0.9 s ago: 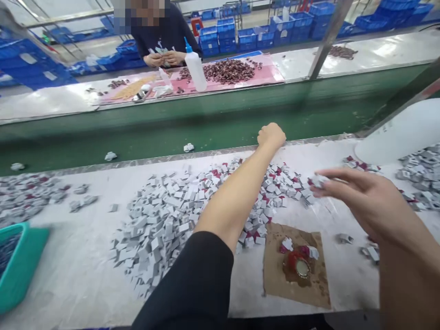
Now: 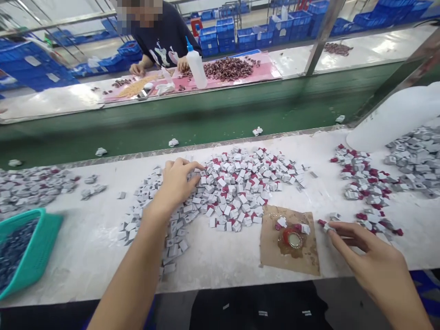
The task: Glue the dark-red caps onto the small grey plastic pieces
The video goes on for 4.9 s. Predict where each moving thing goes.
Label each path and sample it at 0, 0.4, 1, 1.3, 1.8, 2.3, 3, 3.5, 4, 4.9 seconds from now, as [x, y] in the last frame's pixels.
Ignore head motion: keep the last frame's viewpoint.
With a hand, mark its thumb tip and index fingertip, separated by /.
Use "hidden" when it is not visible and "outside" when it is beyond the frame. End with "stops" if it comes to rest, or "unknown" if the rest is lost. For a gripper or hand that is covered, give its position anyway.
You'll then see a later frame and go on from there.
grey piece with dark-red cap: [324, 225] [330, 228] [309, 245] [320, 240] [325, 238] [282, 161] [278, 124] [223, 155] stops
small grey plastic block: hidden [199, 179] [269, 243] [292, 231] [317, 234] [282, 162] [248, 159] [220, 157] stops
grey piece with dark-red cap: [340, 118] [340, 118] [340, 118] [340, 118] [340, 118] [340, 118] [300, 122] [306, 214] [313, 257] [314, 253]
left hand: [199, 174]/[204, 173] [207, 185]/[201, 183] [271, 246]/[270, 241] [292, 238]/[290, 231] [318, 238]/[319, 232] [281, 165]/[282, 163] [280, 126]/[280, 120] [307, 216]/[307, 214] [212, 205]/[208, 201] [207, 183]/[206, 182]
right hand: [331, 233]/[328, 229] [333, 235]/[329, 227] [316, 250]/[305, 247] [319, 244]/[316, 238] [320, 240]/[321, 232] [297, 160]/[291, 146] [299, 116]/[297, 118] [301, 218]/[306, 211] [321, 262]/[314, 251] [318, 255]/[316, 250]

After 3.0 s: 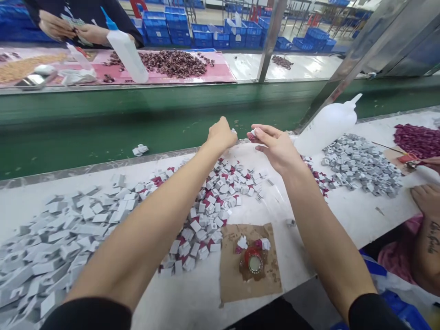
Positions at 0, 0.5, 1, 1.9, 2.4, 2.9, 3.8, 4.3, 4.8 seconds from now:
grey piece with dark-red cap: [234, 133] [144, 191] stops
small grey plastic block: [187, 189] [138, 194] stops
grey piece with dark-red cap: [252, 135] [253, 292] [273, 312] [272, 311] [279, 303] [275, 319] [273, 309] [278, 309] [295, 302]
small grey plastic block: hidden hidden hidden hidden hidden hidden hidden [206, 320] [277, 298]
left hand: [236, 135]/[236, 128] [264, 252]/[264, 249] [149, 252]/[145, 245] [142, 219]/[141, 216] [107, 257]/[113, 240] [124, 255]/[130, 251] [197, 306]/[198, 292] [209, 309]/[205, 297] [273, 268]/[273, 257]
right hand: [251, 127]/[251, 128] [256, 266]/[263, 246] [283, 295]/[276, 278] [280, 289]/[278, 278] [285, 284]/[284, 274] [284, 291]/[283, 283] [278, 280]/[270, 277] [280, 278]/[273, 277] [289, 275]/[282, 261]

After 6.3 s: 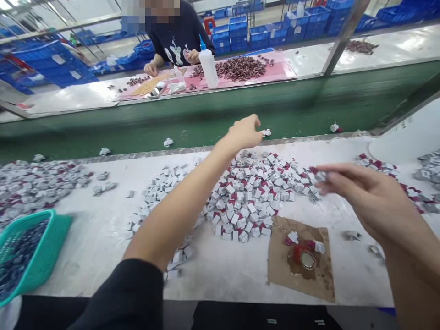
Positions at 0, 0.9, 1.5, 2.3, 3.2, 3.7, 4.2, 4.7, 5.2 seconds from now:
grey piece with dark-red cap: [318, 174] [351, 258] [339, 276] [367, 276] [274, 127] [272, 133] [268, 142] stops
small grey plastic block: hidden [246, 253] [266, 260] [339, 259] hidden hidden [264, 145] stops
grey piece with dark-red cap: [335, 127] [335, 127] [335, 127] [335, 127] hidden hidden [343, 259] [337, 277] [334, 275]
small grey plastic block: hidden hidden hidden hidden hidden hidden hidden [239, 247] [245, 259]
left hand: [258, 140]/[258, 131] [239, 254]/[237, 252] [262, 263]/[262, 255] [337, 259]/[330, 251] [277, 123]/[269, 124] [279, 149]/[279, 140] [198, 199]/[196, 194] [237, 252]/[235, 246] [241, 266]/[248, 258]
right hand: [322, 175]/[317, 172] [353, 262]/[346, 255] [336, 275]/[324, 269] [343, 262]/[342, 256] [286, 128]/[286, 121] unknown

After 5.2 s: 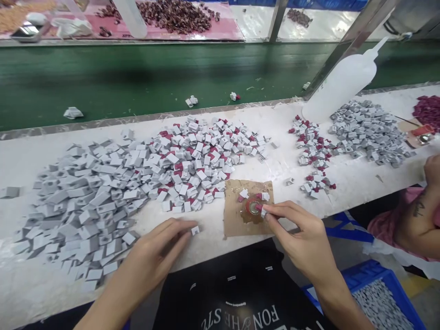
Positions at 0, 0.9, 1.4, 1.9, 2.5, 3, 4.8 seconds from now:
grey piece with dark-red cap: [262, 211] [277, 198] [273, 201] [235, 185] [185, 85] hidden [124, 100]
small grey plastic block: [195, 230] [238, 198] [258, 199] [226, 186] hidden hidden [118, 102]
grey piece with dark-red cap: [234, 96] [234, 96] [234, 96] [234, 96] hidden hidden [291, 199]
grey piece with dark-red cap: [307, 85] [307, 85] [307, 85] [307, 85] [307, 85] [253, 78] [274, 94]
left hand: [190, 237]/[198, 228] [254, 204]/[251, 195] [268, 207]/[270, 201] [243, 194]/[239, 181] [187, 91]/[184, 88] unknown
right hand: [269, 214]/[260, 213] [280, 199]/[278, 193] [275, 202]/[274, 197] [240, 189]/[234, 187] [187, 93]/[193, 89] [254, 99]/[252, 98] [288, 200]/[286, 194]

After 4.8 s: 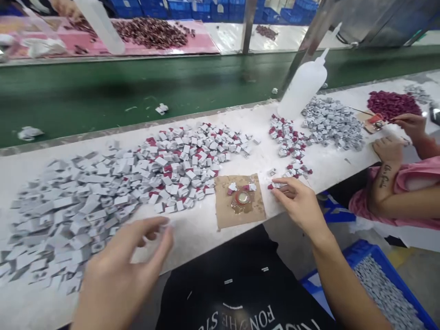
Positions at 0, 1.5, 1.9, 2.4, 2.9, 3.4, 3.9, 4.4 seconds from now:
grey piece with dark-red cap: [274, 186] [256, 192] [259, 188] [249, 167] [208, 98] [173, 99] stops
small grey plastic block: hidden [235, 192] [249, 185] [243, 164] [202, 130] [169, 102] stops
grey piece with dark-red cap: [274, 91] [274, 91] [274, 91] [274, 91] [229, 97] [240, 142] [260, 186] [247, 195]
small grey plastic block: hidden hidden hidden hidden hidden hidden [123, 171] [195, 224]
right hand: [271, 187]/[270, 183] [257, 196]/[255, 189] [261, 191]/[257, 184] [250, 174]/[243, 165] [228, 100]/[221, 93] [239, 143]/[240, 143] [262, 190]/[263, 185] [255, 203]/[248, 198]

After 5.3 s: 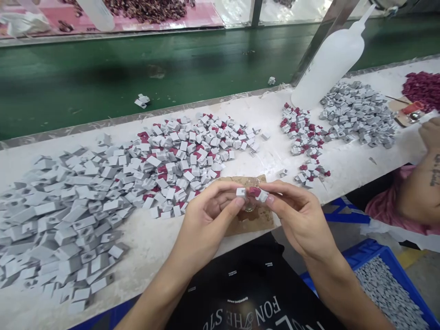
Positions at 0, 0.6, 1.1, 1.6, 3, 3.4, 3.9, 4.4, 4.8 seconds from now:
grey piece with dark-red cap: [258, 193] [254, 190] [231, 106] [206, 85] [132, 96] stops
small grey plastic block: [241, 192] [243, 190] [218, 126] [202, 87] [126, 99] stops
grey piece with dark-red cap: [272, 81] [272, 81] [272, 81] [239, 70] [270, 202] [262, 208] [254, 212] [262, 205] [267, 186]
small grey plastic block: hidden hidden hidden hidden hidden [167, 239] [178, 242] [220, 210] [247, 184]
left hand: [248, 194]/[247, 190] [251, 196]/[252, 191] [227, 119]/[229, 117] [214, 83]/[208, 82] [134, 223]/[139, 215] [169, 242]/[168, 244] [174, 247]/[179, 236] [226, 216]/[226, 210] [254, 187]/[255, 182]
right hand: [261, 196]/[259, 188] [258, 196]/[253, 187] [241, 116]/[235, 99] [239, 84]/[235, 78] [277, 206]/[279, 200] [271, 211]/[268, 204] [263, 213]/[254, 209] [264, 204]/[262, 195] [264, 189]/[264, 180]

